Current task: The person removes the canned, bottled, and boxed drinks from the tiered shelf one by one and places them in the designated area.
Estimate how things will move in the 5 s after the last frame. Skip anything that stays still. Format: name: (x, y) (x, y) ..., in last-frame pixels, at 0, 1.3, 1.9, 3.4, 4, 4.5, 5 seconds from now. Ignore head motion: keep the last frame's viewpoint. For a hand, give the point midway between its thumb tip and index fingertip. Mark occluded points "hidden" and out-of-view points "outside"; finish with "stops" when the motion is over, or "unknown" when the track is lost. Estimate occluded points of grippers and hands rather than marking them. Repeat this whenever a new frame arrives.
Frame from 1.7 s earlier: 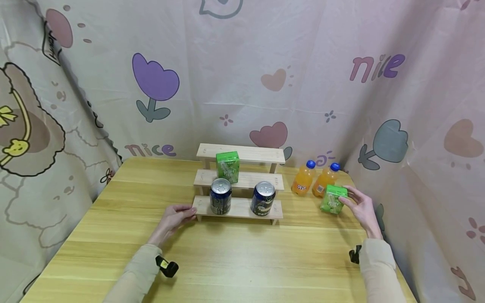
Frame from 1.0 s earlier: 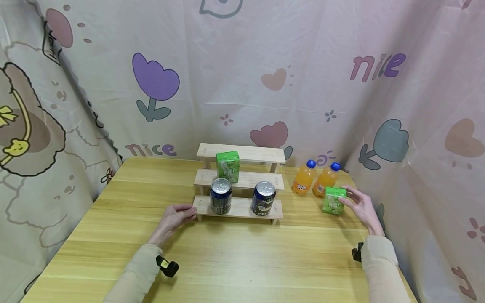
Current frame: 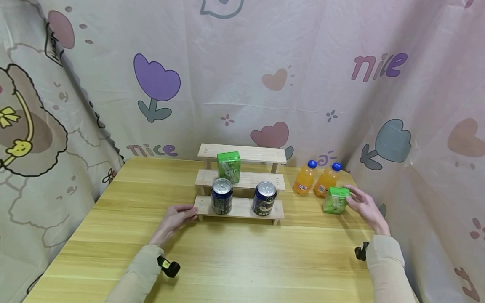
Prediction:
right hand: (342, 192) (344, 190) (349, 179) (267, 155) (240, 154) (230, 156) (227, 158)

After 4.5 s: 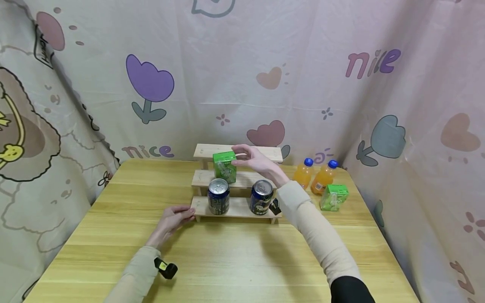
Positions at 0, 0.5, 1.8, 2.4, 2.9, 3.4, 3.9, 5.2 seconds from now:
green drink carton: (224, 167) (225, 167) (230, 160) (244, 153) (271, 151) (295, 163) (306, 178) (306, 191)
right hand: (226, 156) (223, 158) (230, 151) (249, 145) (278, 145) (302, 158) (312, 172) (311, 185)

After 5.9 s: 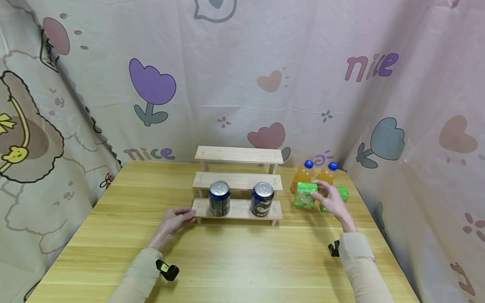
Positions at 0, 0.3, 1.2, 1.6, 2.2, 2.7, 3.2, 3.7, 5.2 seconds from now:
right hand: (309, 189) (308, 189) (307, 189) (309, 188) (311, 187) (311, 186) (312, 186) (309, 184) (258, 194)

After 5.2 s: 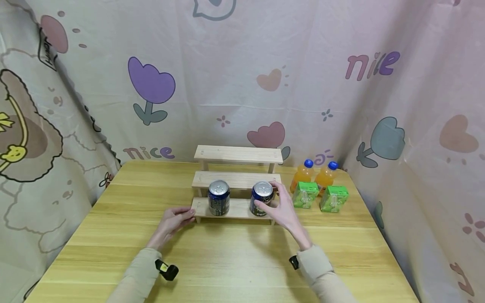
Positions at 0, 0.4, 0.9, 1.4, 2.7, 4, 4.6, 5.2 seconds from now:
dark blue drink can: (261, 199) (262, 199) (262, 199) (262, 198) (279, 203) (323, 207) (334, 211) (338, 212)
right hand: (258, 194) (256, 193) (256, 193) (255, 193) (275, 198) (322, 203) (334, 206) (339, 208)

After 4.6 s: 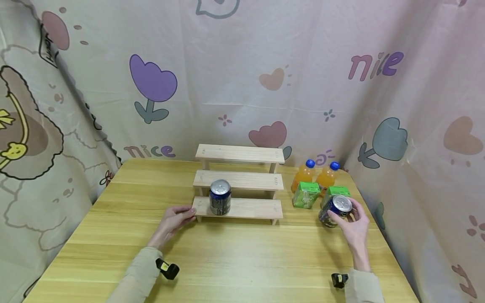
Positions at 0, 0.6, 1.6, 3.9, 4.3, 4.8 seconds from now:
right hand: (336, 207) (340, 209) (342, 210) (342, 208) (335, 197) (305, 190)

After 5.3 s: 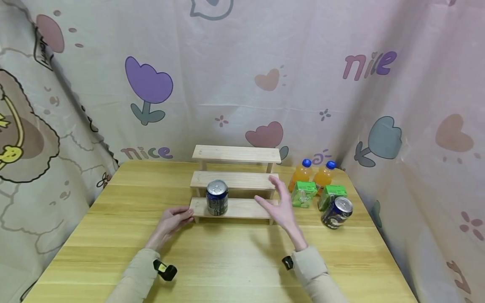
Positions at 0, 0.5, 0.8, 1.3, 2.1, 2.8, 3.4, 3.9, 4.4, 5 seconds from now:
dark blue drink can: (217, 198) (217, 198) (217, 198) (217, 198) (218, 198) (228, 194) (251, 191) (273, 191) (294, 192) (309, 199)
right hand: (259, 188) (224, 191) (213, 192) (208, 192) (209, 193) (219, 189) (244, 185) (268, 184) (292, 185) (306, 193)

